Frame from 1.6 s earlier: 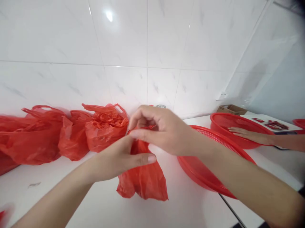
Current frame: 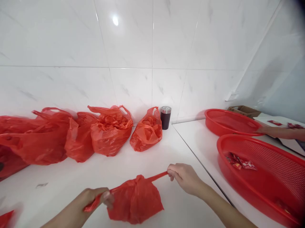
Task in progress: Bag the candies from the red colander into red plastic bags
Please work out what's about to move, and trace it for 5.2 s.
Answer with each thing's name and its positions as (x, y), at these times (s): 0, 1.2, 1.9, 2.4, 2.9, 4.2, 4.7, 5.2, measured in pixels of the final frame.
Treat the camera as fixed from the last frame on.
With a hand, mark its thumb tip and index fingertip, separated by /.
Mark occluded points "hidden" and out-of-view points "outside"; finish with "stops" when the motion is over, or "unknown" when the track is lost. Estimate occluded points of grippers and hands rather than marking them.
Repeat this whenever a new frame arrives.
red plastic bag: (135, 200) hidden outside outside outside hidden hidden hidden
red plastic bag: hidden hidden (169, 132) (169, 203) (180, 187) (175, 187) (167, 201) (171, 223)
red plastic colander: (264, 177) (264, 177) (264, 177) (264, 177) (264, 177) (264, 177) (264, 177) outside

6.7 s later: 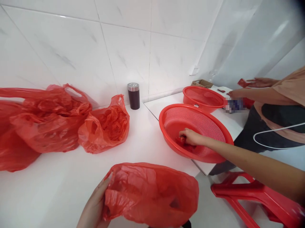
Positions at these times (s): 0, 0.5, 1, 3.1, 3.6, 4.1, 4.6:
red plastic bag: (152, 195) (148, 191) (132, 177) (87, 226) (83, 207) (110, 209) (122, 188)
handful of wrapped candies: (183, 138) (139, 173) (136, 176) hidden hidden hidden hidden
left hand: (115, 177)/(118, 176) (122, 174)/(121, 179) (107, 187)/(109, 170) (93, 147)/(94, 158) (95, 184)/(106, 186) (105, 172)/(113, 164) (85, 181)/(97, 191)
right hand: (184, 140)/(183, 141) (147, 179)/(138, 171) (186, 143)/(182, 136) (105, 153)/(94, 152) (102, 161)/(86, 153) (118, 169)/(104, 172) (157, 153)/(156, 161)

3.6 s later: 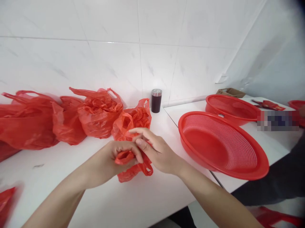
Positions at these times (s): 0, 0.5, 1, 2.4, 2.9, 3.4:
red plastic bag: (132, 165) (141, 179) (144, 173) hidden (40, 193) (52, 178)
left hand: (130, 160)/(138, 163) (135, 155)/(142, 150) (118, 160)/(124, 171) unknown
right hand: (140, 143)/(129, 135) (143, 156)/(134, 155) (174, 154)/(173, 161) (187, 133)/(187, 129) (173, 146)/(173, 142) (176, 148)/(175, 146)

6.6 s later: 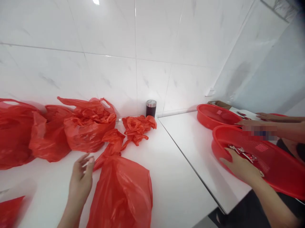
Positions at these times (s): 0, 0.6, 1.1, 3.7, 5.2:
red plastic bag: (122, 193) (120, 197) (128, 194) hidden (147, 172)
red plastic colander: (260, 158) (210, 144) stops
handful of wrapped candies: (244, 155) (244, 155) (244, 155) (190, 127) (152, 179)
left hand: (95, 158)/(90, 153) (132, 221)/(135, 193) (92, 174)/(89, 166) unknown
right hand: (226, 155)/(229, 148) (152, 171)/(146, 164) (166, 167)/(154, 160) (184, 125)/(187, 128) (186, 144)/(188, 149)

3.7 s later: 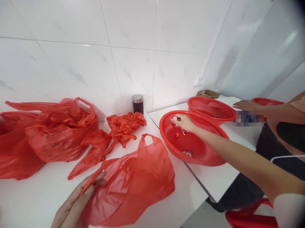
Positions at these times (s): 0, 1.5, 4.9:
red plastic bag: hidden (128, 180) (90, 209)
handful of wrapped candies: (177, 122) (119, 195) (85, 217)
right hand: (171, 119)/(175, 122) (175, 140)/(177, 144) (138, 96)/(151, 120)

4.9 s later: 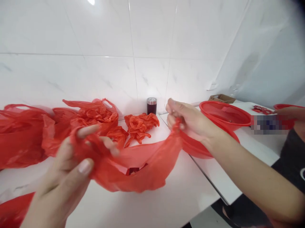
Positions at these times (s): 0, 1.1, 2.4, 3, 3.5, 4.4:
red plastic bag: (136, 168) (141, 165) (148, 175) (147, 177) (150, 172) hidden
twisted red plastic bag: (116, 136) (116, 136) (116, 136) (116, 136) (116, 136) (110, 148)
right hand: (169, 96)/(174, 115) (143, 141)/(135, 135) (170, 150)/(168, 151) (158, 168)/(157, 169) (164, 166)/(161, 167) (122, 148)/(120, 143)

